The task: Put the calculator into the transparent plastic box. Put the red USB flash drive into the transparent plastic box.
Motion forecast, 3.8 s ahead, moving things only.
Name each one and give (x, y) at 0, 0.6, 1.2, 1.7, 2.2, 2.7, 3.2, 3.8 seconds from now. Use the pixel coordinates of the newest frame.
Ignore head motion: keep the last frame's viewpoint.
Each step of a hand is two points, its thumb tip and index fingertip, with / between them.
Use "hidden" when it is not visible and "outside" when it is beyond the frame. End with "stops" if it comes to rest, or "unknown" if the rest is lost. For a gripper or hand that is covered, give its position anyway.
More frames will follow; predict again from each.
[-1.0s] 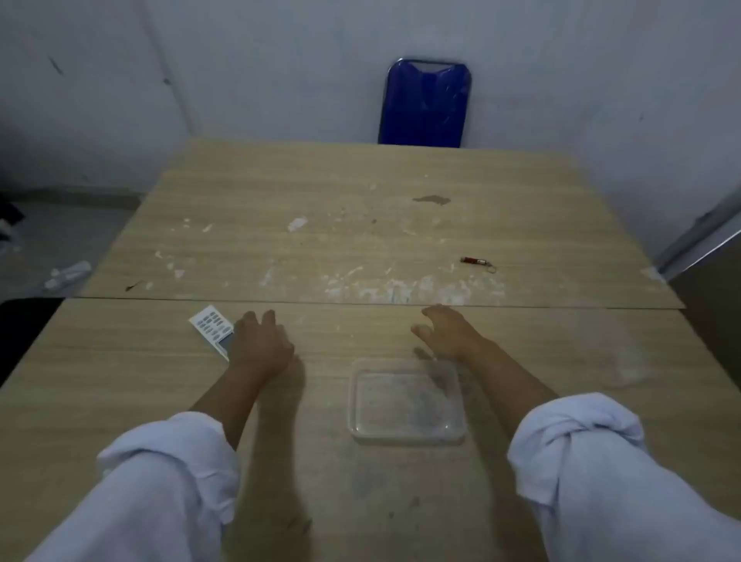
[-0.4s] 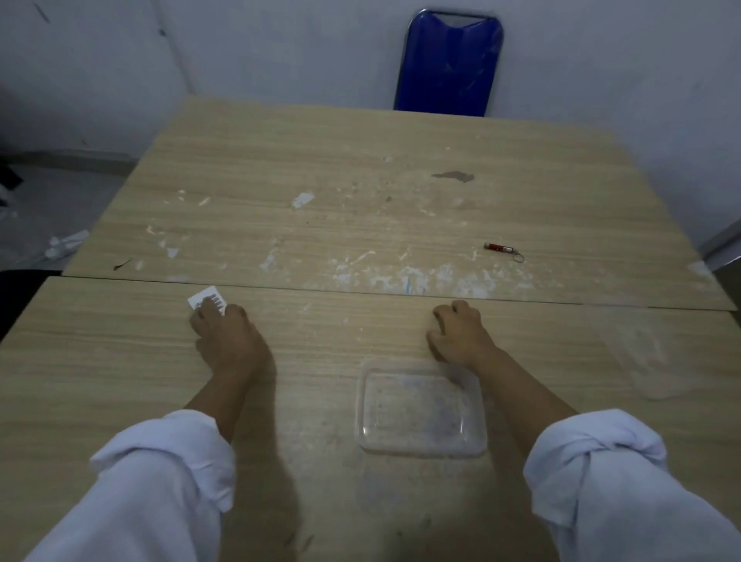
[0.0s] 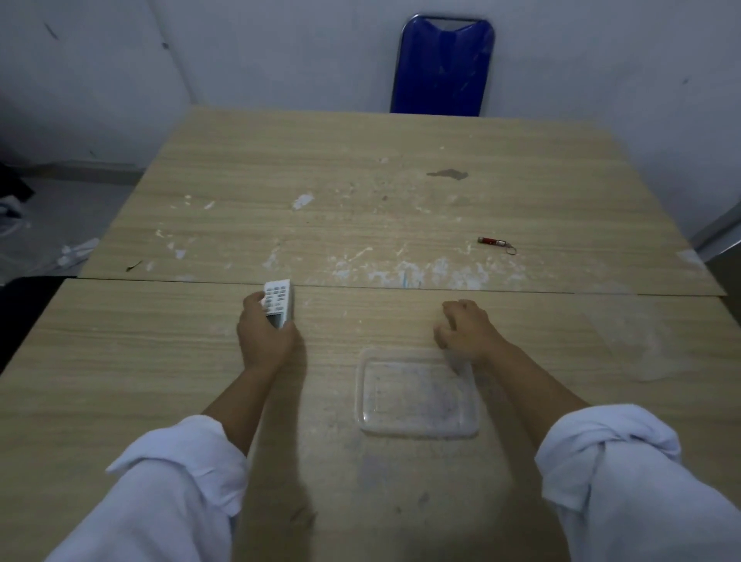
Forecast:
white calculator-like remote control: (276, 306) (421, 356) (416, 406) stops
red USB flash drive: (493, 242) (493, 242) (493, 242) (493, 242) (490, 240) (477, 262) (415, 363) (418, 378)
left hand: (289, 318)/(263, 295) (412, 377)/(417, 320) (363, 364)/(360, 361) (370, 328)/(369, 333) (386, 308)/(379, 292) (369, 310)/(367, 295) (363, 350)/(364, 340) (375, 344)/(379, 334)
right hand: (436, 327)/(445, 310) (445, 359)/(428, 318) (438, 415)/(431, 376) (467, 326)/(462, 328) (496, 260)/(498, 236) (485, 270)/(479, 261) (427, 360)/(415, 357) (482, 368)/(476, 369)

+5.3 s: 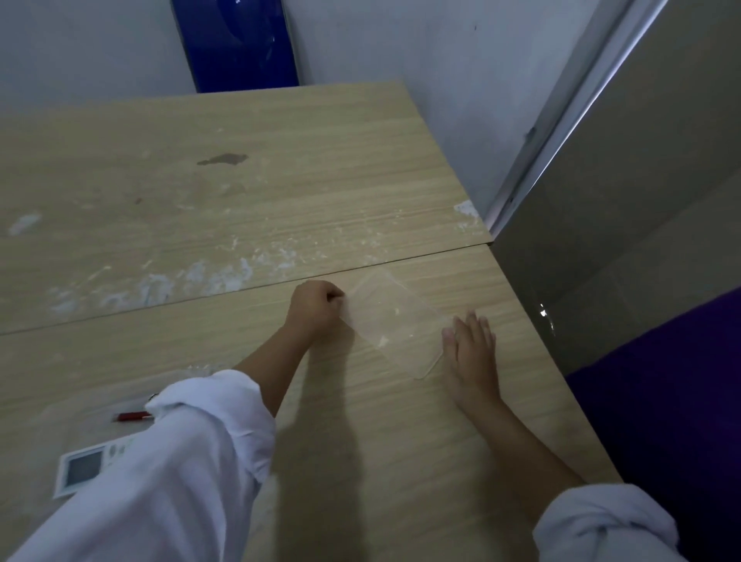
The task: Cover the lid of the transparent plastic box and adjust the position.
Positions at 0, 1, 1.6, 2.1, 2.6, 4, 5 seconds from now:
white calculator-like remote control: (102, 461) (102, 461) (102, 461) (102, 461) (102, 461) (221, 384) (385, 302)
red USB flash drive: (134, 416) (134, 416) (134, 416) (134, 416) (134, 416) (239, 345) (384, 279)
transparent plastic box: (104, 440) (104, 440) (104, 440) (104, 440) (104, 440) (228, 366) (385, 289)
transparent plastic lid: (394, 322) (136, 400) (140, 419) (146, 418) (149, 411) (249, 347) (387, 281)
left hand: (334, 298)/(341, 296) (24, 436)/(23, 411) (0, 467)/(19, 430) (15, 465)/(29, 434) (73, 451)/(43, 399) (157, 395)/(163, 381) (343, 312)/(330, 295)
right hand: (448, 331)/(455, 319) (183, 431)/(180, 426) (196, 442)/(201, 405) (198, 427)/(206, 396) (175, 405)/(182, 362) (306, 356)/(303, 342) (441, 292)/(433, 291)

